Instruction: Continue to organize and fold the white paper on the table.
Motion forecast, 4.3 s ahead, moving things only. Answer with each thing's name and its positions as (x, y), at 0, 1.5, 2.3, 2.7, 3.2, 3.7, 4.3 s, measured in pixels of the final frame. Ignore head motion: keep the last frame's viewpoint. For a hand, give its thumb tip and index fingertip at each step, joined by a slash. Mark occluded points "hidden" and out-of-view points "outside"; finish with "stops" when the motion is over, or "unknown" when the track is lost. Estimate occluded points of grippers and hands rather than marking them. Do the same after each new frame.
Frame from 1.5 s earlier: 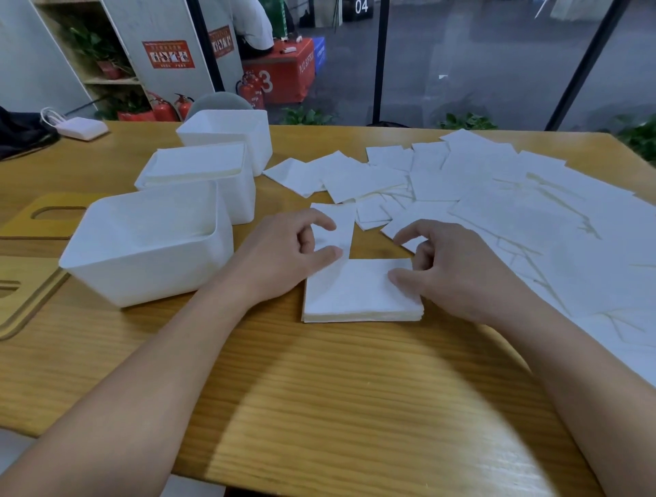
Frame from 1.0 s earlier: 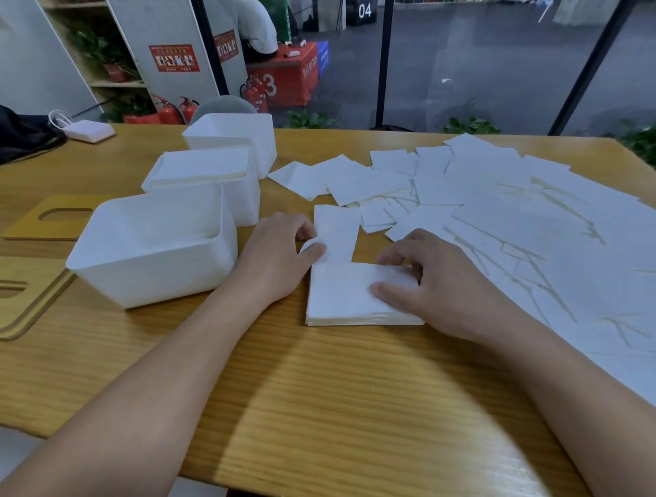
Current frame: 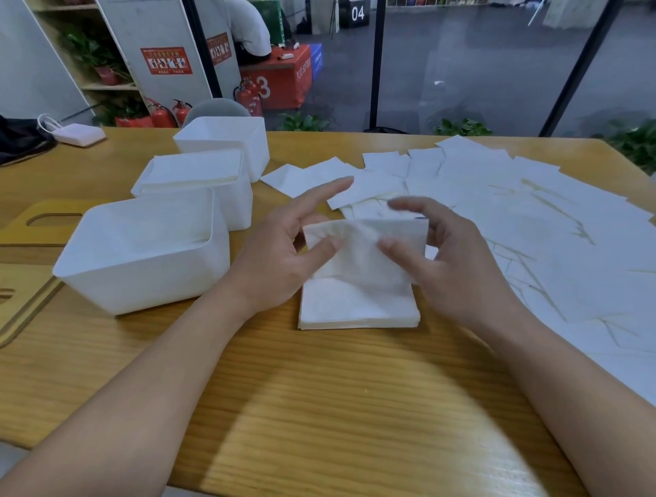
white paper napkin: (364, 251) (360, 297) (360, 297) (360, 297) hidden hidden hidden
white paper napkin: hidden (416, 223) (347, 225) (354, 262) (353, 297) stops
left hand: (339, 235)/(347, 180) (345, 262)/(348, 254) (326, 223)/(316, 204) (332, 225)/(325, 201) (339, 259)/(339, 253) (342, 259)/(342, 267) (342, 259)/(344, 264)
right hand: (384, 240)/(392, 204) (370, 268)/(384, 241) (383, 234)/(406, 178) (398, 245)/(397, 209) (365, 266)/(370, 244) (349, 258)/(359, 253) (346, 254)/(356, 243)

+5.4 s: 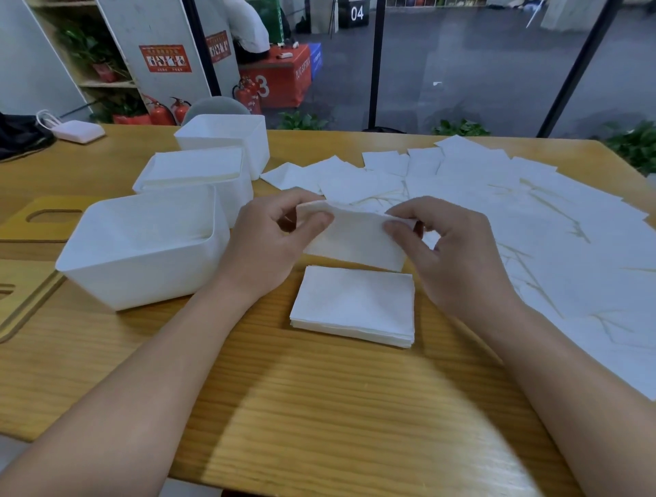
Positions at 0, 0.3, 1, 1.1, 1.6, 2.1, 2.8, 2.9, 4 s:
white paper napkin: (356, 236) (356, 266) (356, 296) (356, 296) (356, 296) (356, 296) (356, 296) (356, 296) hidden
white paper napkin: hidden (375, 211) (375, 211) (375, 211) (370, 211) (374, 240) (360, 237) (363, 231) (359, 298)
left hand: (326, 215)/(329, 212) (325, 229)/(335, 196) (335, 249)/(333, 253) (336, 250)/(335, 252) (334, 251)/(337, 251) (337, 238)/(343, 240) (344, 229)/(344, 230) (330, 214)/(330, 218) (349, 313)/(349, 258)
right hand: (393, 225)/(390, 232) (395, 248)/(387, 239) (352, 245)/(363, 258) (353, 240)/(367, 263) (353, 240)/(361, 238) (385, 243)/(389, 233) (375, 240)/(372, 235) (396, 216)/(397, 219) (372, 320)/(373, 286)

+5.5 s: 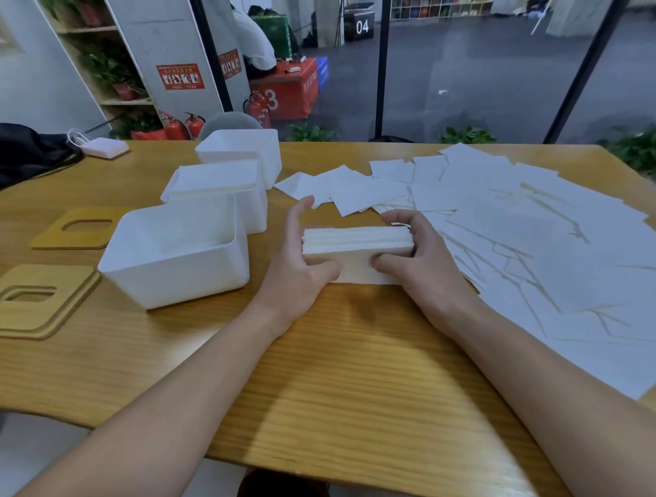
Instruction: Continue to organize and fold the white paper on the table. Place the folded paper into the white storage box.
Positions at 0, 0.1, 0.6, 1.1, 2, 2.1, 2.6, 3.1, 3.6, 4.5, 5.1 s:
stack of white paper napkins: (358, 254) (359, 252) (356, 255) (356, 256) (356, 265) (349, 273) (289, 292) (139, 224) (161, 232) (198, 248) (196, 253)
left hand: (339, 267)/(319, 194) (339, 269)/(319, 189) (334, 265)/(299, 183) (335, 269)/(303, 185) (332, 256)/(299, 207) (321, 263)/(289, 220) (231, 305)/(233, 288) (88, 227)/(106, 202) (125, 226)/(135, 222) (160, 238)/(166, 236) (185, 258)/(170, 256)
right hand: (375, 260)/(382, 218) (371, 259)/(379, 215) (375, 260)/(381, 217) (373, 260)/(379, 215) (391, 260)/(394, 240) (384, 269)/(402, 248) (345, 285)/(340, 276) (200, 223)/(189, 197) (202, 219)/(198, 203) (223, 229)/(214, 213) (221, 251)/(216, 236)

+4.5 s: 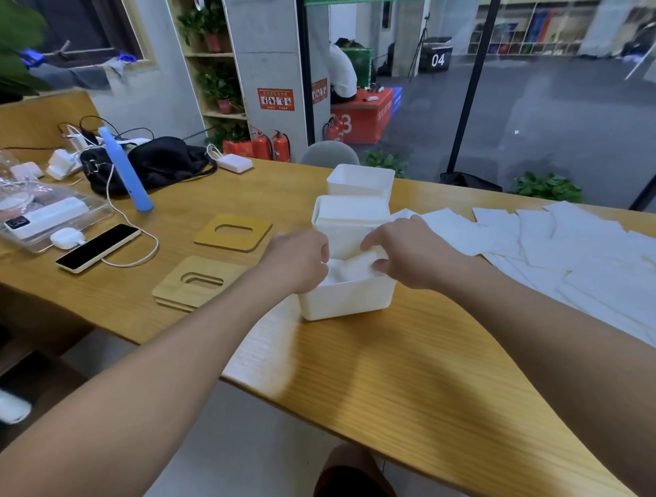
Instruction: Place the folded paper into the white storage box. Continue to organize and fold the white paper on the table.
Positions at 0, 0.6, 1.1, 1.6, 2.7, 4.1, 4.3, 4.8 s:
white paper napkin: hidden hidden hidden hidden (484, 255) (505, 304) (514, 304) (519, 307)
left hand: (320, 257)/(324, 256) (335, 276)/(324, 272) (346, 250)/(332, 241) (470, 292)/(477, 281) (465, 279)/(466, 280) (478, 285)/(479, 277) (477, 284)/(472, 270) (482, 288)/(473, 269)
right hand: (373, 258)/(364, 243) (366, 276)/(358, 262) (360, 251)/(360, 229) (473, 298)/(464, 285) (498, 304)/(505, 291) (497, 308)/(492, 297) (491, 313)/(488, 305) (497, 306)/(496, 284)

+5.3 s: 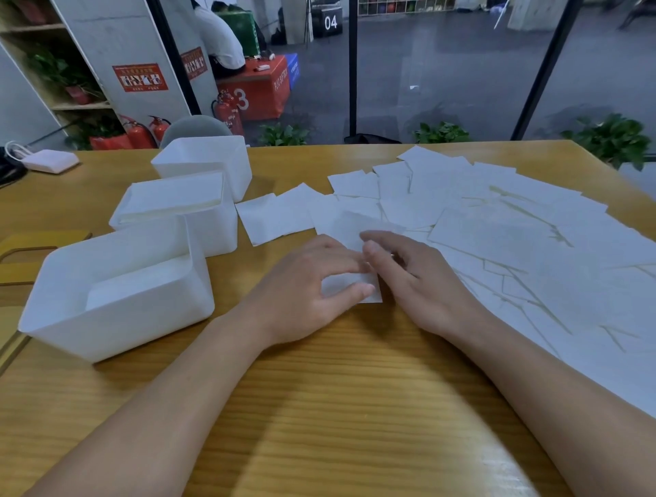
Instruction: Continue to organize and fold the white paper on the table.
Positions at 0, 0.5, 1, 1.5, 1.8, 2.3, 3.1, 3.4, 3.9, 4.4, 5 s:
white paper napkin: (354, 231) (349, 250) (330, 284) (326, 292) (326, 292) (326, 292) (326, 292) hidden hidden hidden hidden
white paper napkin: hidden (344, 215) (344, 215) (344, 215) (344, 215) (341, 219) (349, 270) (342, 273) (337, 281) (330, 287) (330, 287)
left hand: (365, 286)/(375, 272) (329, 235)/(332, 221) (320, 247)/(321, 245) (317, 254)/(320, 255) (325, 245)/(335, 239) (324, 246)/(324, 238) (317, 229)/(327, 220) (328, 233)/(304, 200) (311, 246)/(309, 243) (303, 246)/(303, 241) (297, 248)/(299, 248)
right hand: (371, 242)/(362, 231) (377, 257)/(361, 248) (372, 271)/(372, 242) (371, 284)/(372, 263) (345, 304)/(346, 288) (355, 285)/(353, 260) (381, 256)/(377, 248) (385, 250)/(375, 239) (378, 261)/(380, 245) (365, 274)/(362, 266) (357, 291)/(352, 282)

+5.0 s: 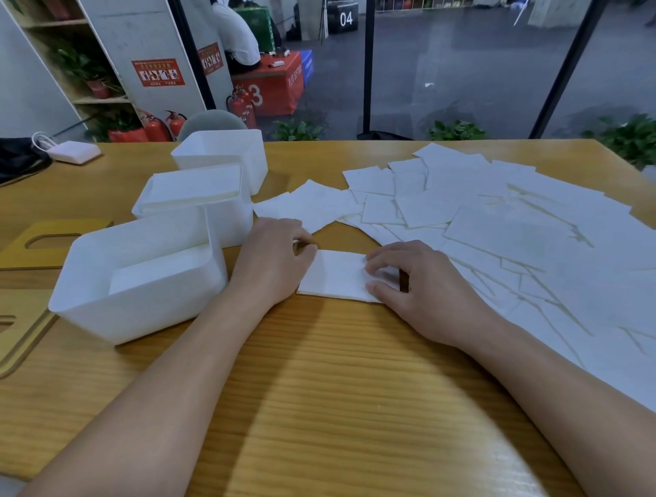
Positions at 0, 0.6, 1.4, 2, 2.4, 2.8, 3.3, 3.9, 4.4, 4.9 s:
white paper napkin: (277, 208) (320, 218) (358, 242) (351, 270) (352, 275) (346, 279) (346, 279) (346, 279) hidden hidden
white paper napkin: (324, 207) (324, 207) (324, 207) (324, 207) (324, 207) (324, 207) (331, 213) (379, 261) (366, 265) (355, 271)
left hand: (312, 241)/(314, 241) (330, 233)/(338, 228) (340, 221)/(327, 190) (323, 234)/(325, 225) (323, 244)/(322, 232) (317, 239)/(324, 232) (315, 240)/(316, 241) (336, 254)/(348, 258) (345, 236)/(352, 217) (330, 242)/(333, 234)
right hand: (372, 285)/(367, 276) (371, 266)/(371, 224) (392, 253)/(382, 245) (388, 260)/(385, 253) (386, 267)/(384, 257) (369, 282)/(369, 274) (373, 275)/(372, 265) (415, 211)/(402, 212) (395, 245)/(388, 227) (392, 254)/(396, 235)

